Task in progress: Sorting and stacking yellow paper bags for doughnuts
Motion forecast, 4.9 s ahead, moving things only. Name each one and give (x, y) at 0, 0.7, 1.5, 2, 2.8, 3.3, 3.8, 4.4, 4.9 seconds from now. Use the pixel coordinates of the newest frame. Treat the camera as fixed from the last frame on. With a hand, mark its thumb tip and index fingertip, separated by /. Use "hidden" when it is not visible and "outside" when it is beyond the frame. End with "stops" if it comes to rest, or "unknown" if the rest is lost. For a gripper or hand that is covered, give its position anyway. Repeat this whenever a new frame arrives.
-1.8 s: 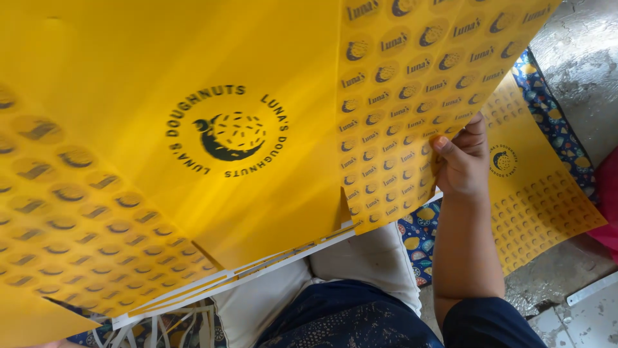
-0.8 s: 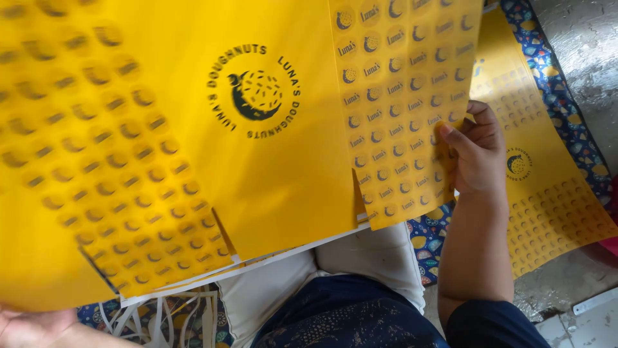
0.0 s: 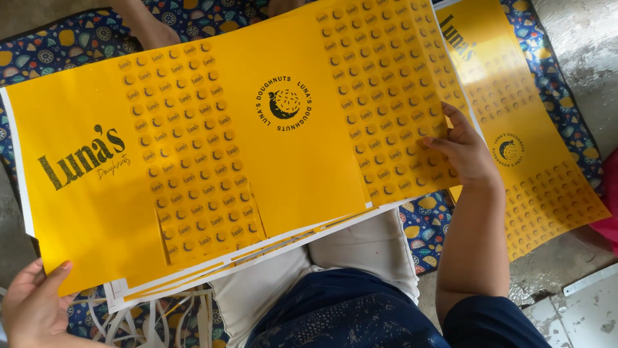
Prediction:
yellow Luna's Doughnuts paper bag sheet: (237, 130) (267, 133) (280, 121) (293, 141) (42, 219) (59, 249) (70, 238) (23, 256) (23, 256)
yellow Luna's Doughnuts paper bag sheet: hidden hidden hidden (155, 140) (155, 140) (155, 140) (155, 140) (155, 140) (254, 143)
white paper trim strip: hidden hidden hidden hidden hidden hidden hidden (63, 204) (70, 177)
left hand: (68, 264)/(53, 256) (76, 253)/(71, 246) (102, 240)/(86, 226) (115, 255)/(93, 236) outside outside outside (57, 278)/(20, 281) (139, 210)/(87, 194)
right hand: (428, 138)/(431, 107) (446, 152)/(447, 140) (481, 146)/(472, 122) (452, 163)/(451, 141) outside (7, 124)/outside outside (329, 105)/(324, 74) (364, 120)/(380, 88)

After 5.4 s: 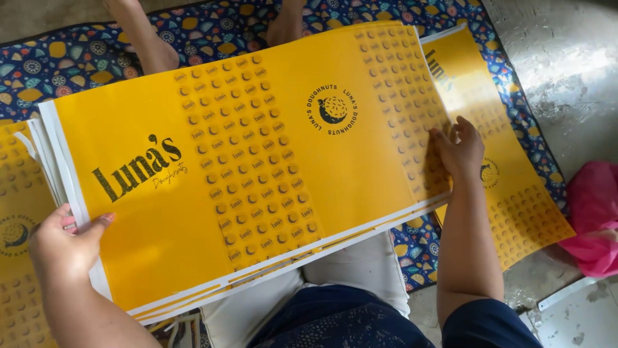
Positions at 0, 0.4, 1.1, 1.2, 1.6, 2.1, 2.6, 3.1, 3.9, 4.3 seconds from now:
yellow Luna's Doughnuts paper bag sheet: (275, 155) (273, 153) (283, 159) (281, 154) (291, 153) (296, 150) (292, 146) (295, 144) (282, 143) (257, 148)
white paper trim strip: (70, 184) (67, 184) (86, 198) (92, 202) (117, 197) (126, 203) (125, 196) (126, 180) (126, 199) (97, 205)
left hand: (111, 214)/(67, 209) (95, 213)/(62, 211) (96, 216)/(82, 216) (95, 207)/(87, 208) (95, 186)/(91, 187) (84, 141)/(86, 144) (62, 118)/(72, 122) (62, 115)/(71, 115) (55, 118)/(60, 115) (15, 118)/(23, 117)
right hand: (436, 128)/(461, 120) (438, 131)/(459, 122) (268, 164)/(253, 136) (211, 189)/(196, 159) (156, 210)/(137, 173) (156, 183)/(148, 158) (99, 166)/(84, 131) (95, 165)/(84, 130) (68, 171)/(55, 123) (71, 159)/(63, 97)

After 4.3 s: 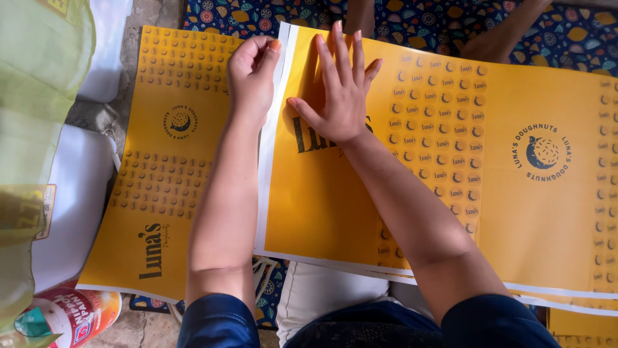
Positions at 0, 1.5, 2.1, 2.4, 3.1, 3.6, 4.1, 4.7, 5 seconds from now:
yellow Luna's Doughnuts paper bag sheet: (473, 164) (487, 163) (487, 164) (483, 164) (482, 157) (483, 160) (483, 159) (484, 164) (486, 168)
white paper trim strip: (268, 140) (323, 82) (307, 86) (274, 138) (268, 126) (276, 147) (246, 148) (271, 163) (261, 176)
left hand: (277, 44)/(281, 45) (316, 71)/(317, 60) (305, 59)/(305, 73) (275, 41)/(282, 50) (251, 62)/(258, 65) (276, 155)/(271, 133) (252, 154)/(237, 135) (273, 202)/(260, 180) (262, 226)/(240, 195)
right hand: (290, 96)/(318, 40) (335, 85)/(363, 43) (320, 75)/(344, 38) (295, 92)/(309, 48) (290, 106)/(300, 64) (311, 168)/(308, 126) (301, 195)/(299, 151) stops

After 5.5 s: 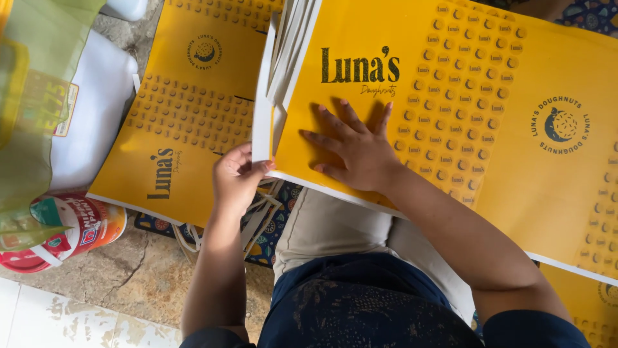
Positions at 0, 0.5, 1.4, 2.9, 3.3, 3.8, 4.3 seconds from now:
white paper trim strip: (263, 121) (264, 128) (311, 183) (343, 189) (352, 200) (382, 197) (387, 174)
left hand: (271, 164)/(266, 149) (271, 171)/(257, 151) (309, 185)/(299, 168) (369, 196)/(353, 171) (375, 204)/(357, 177) (382, 192)/(376, 168) (393, 220)/(391, 168)
right hand: (312, 166)/(306, 134) (309, 161)/(301, 127) (324, 164)/(317, 133) (378, 205)/(401, 149) (400, 195)/(397, 177) (409, 212)/(418, 204) (406, 200)/(408, 198)

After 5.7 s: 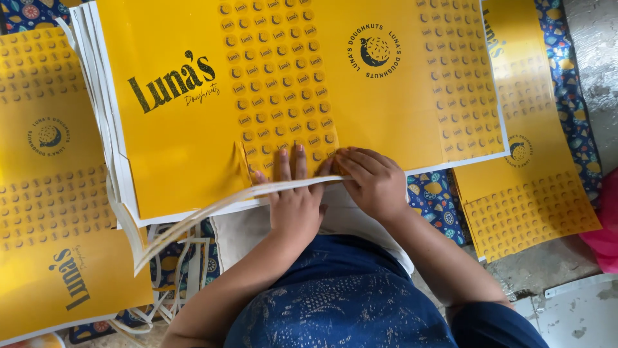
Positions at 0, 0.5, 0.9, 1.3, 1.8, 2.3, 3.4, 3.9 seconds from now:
yellow Luna's Doughnuts paper bag sheet: (319, 82) (321, 81) (310, 82) (305, 82) (301, 76) (305, 69) (305, 70) (305, 77)
white paper trim strip: (290, 185) (306, 190) (321, 192) (322, 198) (335, 196) (333, 199) (353, 193) (353, 191)
left hand: (321, 207)/(329, 159) (323, 205)/(329, 162) (348, 191)/(364, 151) (347, 183)/(355, 149) (383, 179)/(410, 141) (392, 157)/(415, 139) (387, 158)/(416, 142) (384, 167)/(406, 145)
right hand: (340, 168)/(337, 158) (373, 162)/(368, 149) (403, 166)/(401, 156) (429, 162)/(423, 151) (459, 155)/(450, 143) (481, 156)/(478, 144) (531, 123)/(524, 121) (556, 119)/(510, 113)

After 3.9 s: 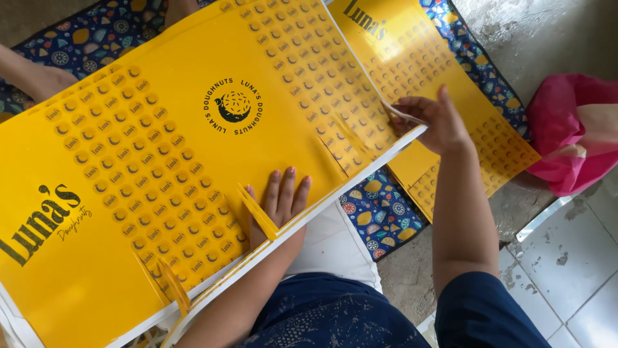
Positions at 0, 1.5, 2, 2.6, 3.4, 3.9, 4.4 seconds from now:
yellow Luna's Doughnuts paper bag sheet: (183, 155) (129, 193) (130, 191) (132, 193) (130, 189) (134, 189) (135, 183)
white paper trim strip: (295, 227) (303, 216) (303, 219) (304, 220) (309, 217) (303, 213) (297, 215)
left hand: (303, 202)/(311, 176) (295, 189)/(279, 157) (299, 186)/(277, 155) (302, 196)/(278, 155) (315, 192)/(277, 158) (322, 197)/(277, 159) (324, 201)/(287, 157)
right hand: (439, 96)/(403, 102) (336, 125)/(333, 115) (346, 114)/(337, 111) (341, 100)/(338, 100) (322, 71)/(320, 71) (297, 38)/(293, 55) outside

